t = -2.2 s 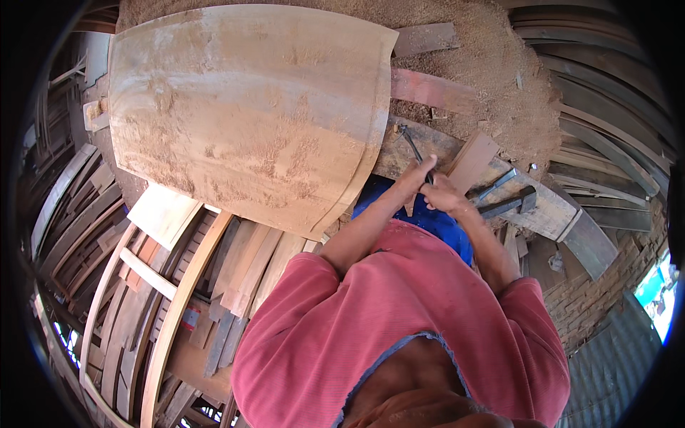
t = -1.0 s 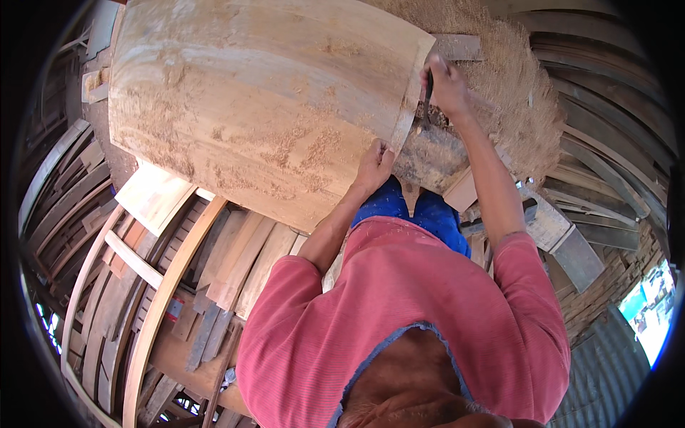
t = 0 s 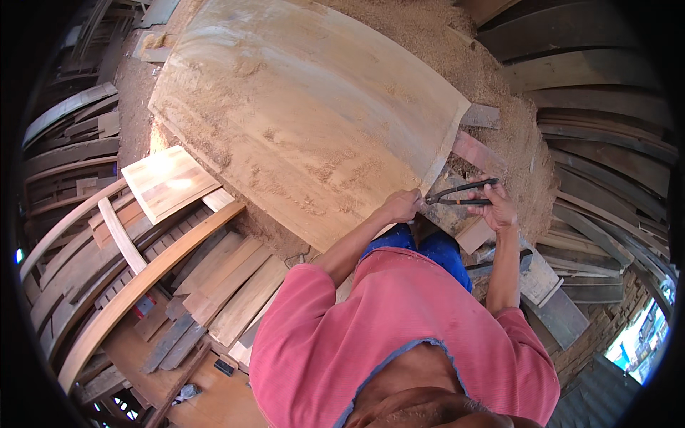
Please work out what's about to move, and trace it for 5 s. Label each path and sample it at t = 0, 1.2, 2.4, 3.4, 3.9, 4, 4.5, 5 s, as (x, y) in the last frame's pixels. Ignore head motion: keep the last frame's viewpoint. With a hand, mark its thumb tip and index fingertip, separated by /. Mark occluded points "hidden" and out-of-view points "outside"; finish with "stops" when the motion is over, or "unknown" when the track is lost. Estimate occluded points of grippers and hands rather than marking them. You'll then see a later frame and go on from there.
black metal pincers: (458, 195) (397, 272) (219, 248) (183, 205) (129, 148) (129, 152) (112, 119) (102, 95)
left hand: (421, 201)/(416, 200) (388, 275)/(369, 248) (221, 261)/(220, 255) (188, 211)/(188, 213) (134, 149)/(133, 149) (134, 150)/(134, 151) (137, 138)/(136, 141) (105, 95)/(104, 96)
right hand: (488, 182)/(483, 178) (405, 274)/(393, 268) (230, 200)/(236, 193) (158, 129)/(164, 125) (192, 94)/(195, 94) (182, 88)/(185, 87) (131, 66)/(135, 66) (152, 49)/(153, 50)

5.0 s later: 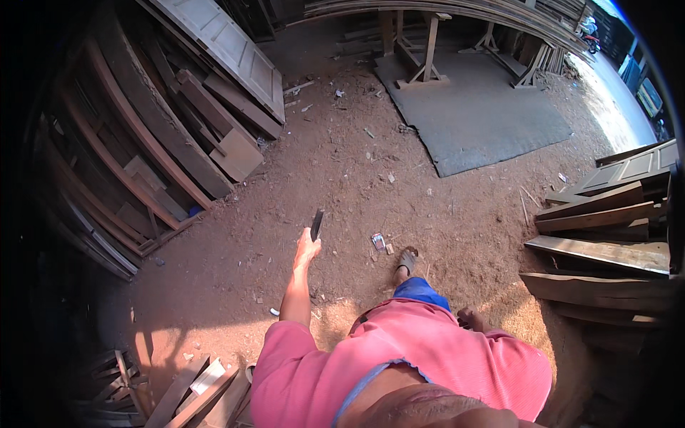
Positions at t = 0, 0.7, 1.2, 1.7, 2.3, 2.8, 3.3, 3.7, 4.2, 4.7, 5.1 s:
black metal pincers: (316, 227) (378, 144) (384, 93) (342, 10) outside outside stops
left hand: (324, 243)/(319, 238) (370, 144)/(373, 139) (369, 94)/(372, 92) (341, 15)/(338, 13) outside outside (393, 24)/(397, 23) outside outside outside outside
right hand: (460, 309)/(459, 313) (379, 144)/(384, 146) (387, 80)/(389, 89) (416, 71)/(418, 76) (412, 78)/(412, 82) (404, 76)/(404, 81) (390, 141)/(390, 144) (413, 108)/(411, 111) (396, 67)/(396, 72) (401, 82)/(405, 89) (395, 79)/(394, 84)

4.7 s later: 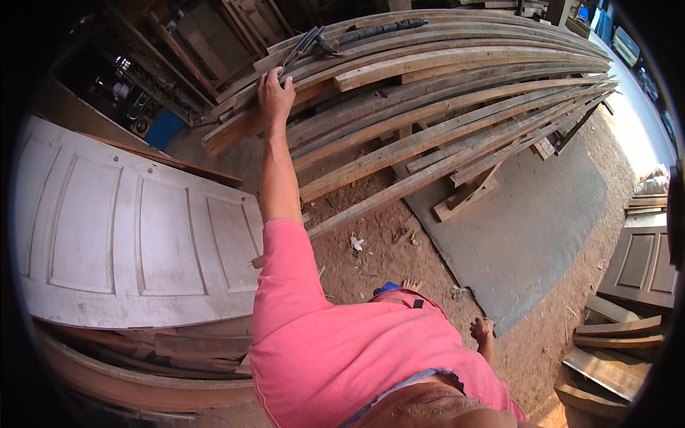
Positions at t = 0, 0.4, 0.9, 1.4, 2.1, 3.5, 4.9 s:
black metal pincers: (299, 51) (313, 52) hidden hidden hidden hidden hidden
left hand: (291, 77)/(281, 67) (349, 107)/(339, 91) (462, 385)/(467, 382) (480, 352)/(476, 347) outside unknown
right hand: (477, 319)/(479, 317) (471, 320)/(468, 322) (447, 404)/(443, 404) outside/(412, 427) outside outside unknown

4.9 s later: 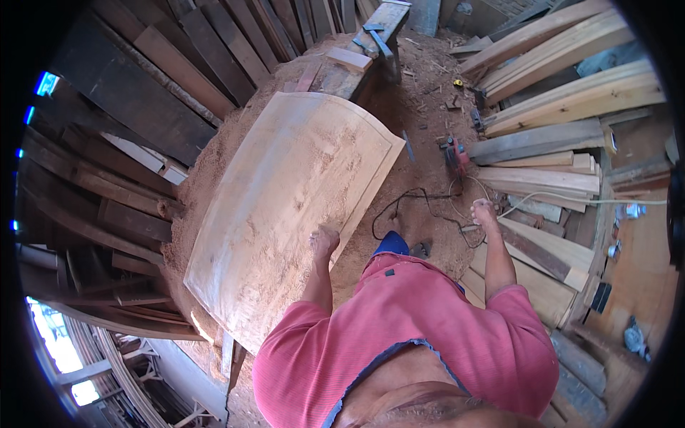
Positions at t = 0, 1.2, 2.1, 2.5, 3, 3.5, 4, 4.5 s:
large pale wooden panel: (284, 203) (284, 203) (284, 203) (284, 203) (284, 203) (284, 203) (284, 203) (304, 200)
short light wooden block: (349, 59) (349, 59) (349, 59) (349, 62) (355, 71) (315, 63) stops
left hand: (335, 232)/(318, 226) (342, 168)/(322, 176) (345, 161)/(326, 172) (344, 160)/(325, 172) (357, 154)/(340, 168) (363, 157)/(349, 176) (393, 194)/(397, 196) (389, 191)/(394, 193)
right hand: (476, 202)/(472, 205) (488, 162)/(486, 165) (405, 71)/(406, 70) (368, 68)/(365, 61) (354, 74)/(349, 59) (314, 57)/(312, 49) (315, 87)/(306, 84) (323, 80)/(307, 76)

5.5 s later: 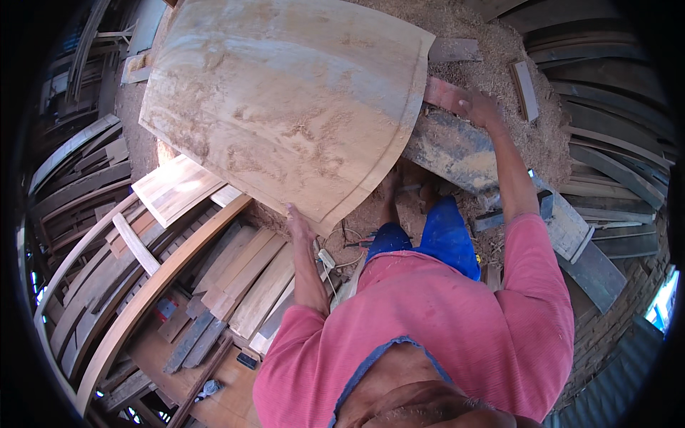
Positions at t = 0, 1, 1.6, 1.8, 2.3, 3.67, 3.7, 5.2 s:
large pale wooden panel: (284, 102) (288, 97) (294, 90) (298, 90) (296, 92) (293, 97) (297, 98) (290, 96)
reddish wooden plank: (449, 97) (453, 131) (453, 131) (453, 131) (453, 131) (453, 131) (453, 131) hidden
steel chisel: hidden (519, 179) (566, 228) (568, 235) (567, 180) stops
dark hammer: (495, 219) (495, 219) (495, 219) (495, 219) (526, 211) (574, 254) (575, 200) (575, 200)
left hand: (288, 204)/(298, 202) (298, 205)/(312, 203) (287, 203)/(299, 201) (286, 202)/(293, 202) (288, 202)/(291, 204) (290, 209)/(295, 208) (291, 210)/(296, 208) (303, 222)/(315, 209)
right hand: (462, 104)/(472, 87) (502, 181)/(518, 183) (553, 226)/(561, 230) (557, 233)/(563, 236) (517, 199)/(537, 212) (562, 227)/(569, 232) (561, 219)/(570, 221) (422, 31)/(448, 15)

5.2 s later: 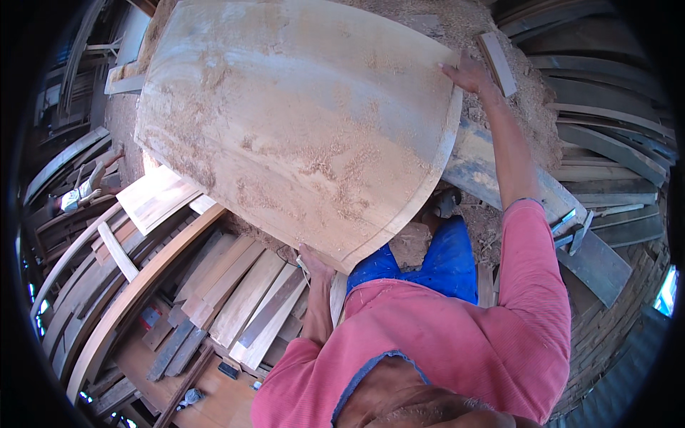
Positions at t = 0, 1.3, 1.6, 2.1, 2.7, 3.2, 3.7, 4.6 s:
large pale wooden panel: (300, 120) (307, 127) (338, 134) (384, 146) (375, 152) (363, 145) (364, 144) (364, 117)
left hand: (300, 243)/(312, 230) (321, 248)/(335, 237) (278, 223)/(286, 216) (312, 232)/(317, 227) (301, 233)/(314, 229) (278, 212)/(290, 210) (286, 210)/(292, 207) (317, 194)/(325, 186)
right hand: (439, 66)/(465, 51) (450, 212)/(443, 207) (458, 217)/(446, 211) (484, 228)/(473, 223) (478, 246)/(467, 240) (485, 243)/(474, 236) (486, 242)/(477, 235) (512, 233)/(508, 236)

